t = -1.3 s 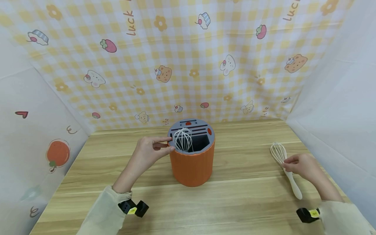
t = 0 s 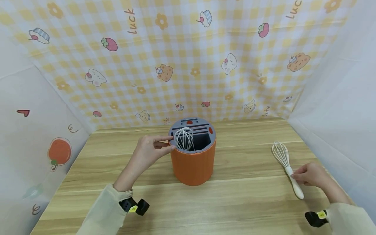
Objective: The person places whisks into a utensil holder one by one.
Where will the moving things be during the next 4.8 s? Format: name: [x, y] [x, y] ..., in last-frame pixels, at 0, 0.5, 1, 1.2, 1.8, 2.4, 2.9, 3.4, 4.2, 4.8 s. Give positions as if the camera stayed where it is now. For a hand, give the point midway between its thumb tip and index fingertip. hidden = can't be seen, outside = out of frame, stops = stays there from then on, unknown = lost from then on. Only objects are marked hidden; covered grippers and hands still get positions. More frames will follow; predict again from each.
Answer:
white whisk: [288, 168] [288, 168] [288, 168] [288, 168] [289, 165] [287, 156] [282, 150] [276, 145] [263, 139] [254, 134]
right hand: [294, 179] [293, 181] [292, 181] [293, 181] [294, 179] [291, 169] [285, 164] [278, 158] [266, 154] [256, 150]

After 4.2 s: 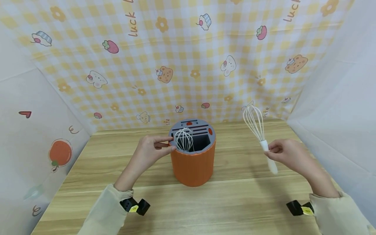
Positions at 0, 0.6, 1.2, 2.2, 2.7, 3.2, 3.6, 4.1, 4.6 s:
white whisk: [262, 139] [253, 134] [245, 130] [233, 117] [227, 112] [222, 109] [219, 104] [215, 100] [207, 102]
right hand: [265, 154] [255, 150] [247, 146] [235, 134] [228, 129] [224, 126] [221, 123] [214, 120] [205, 122]

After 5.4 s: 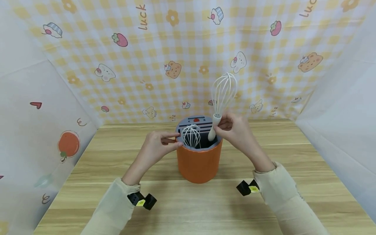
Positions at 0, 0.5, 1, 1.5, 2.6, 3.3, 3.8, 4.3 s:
white whisk: [219, 109] [218, 115] [214, 124] [211, 125] [206, 131] [206, 129] [210, 132] [208, 143]

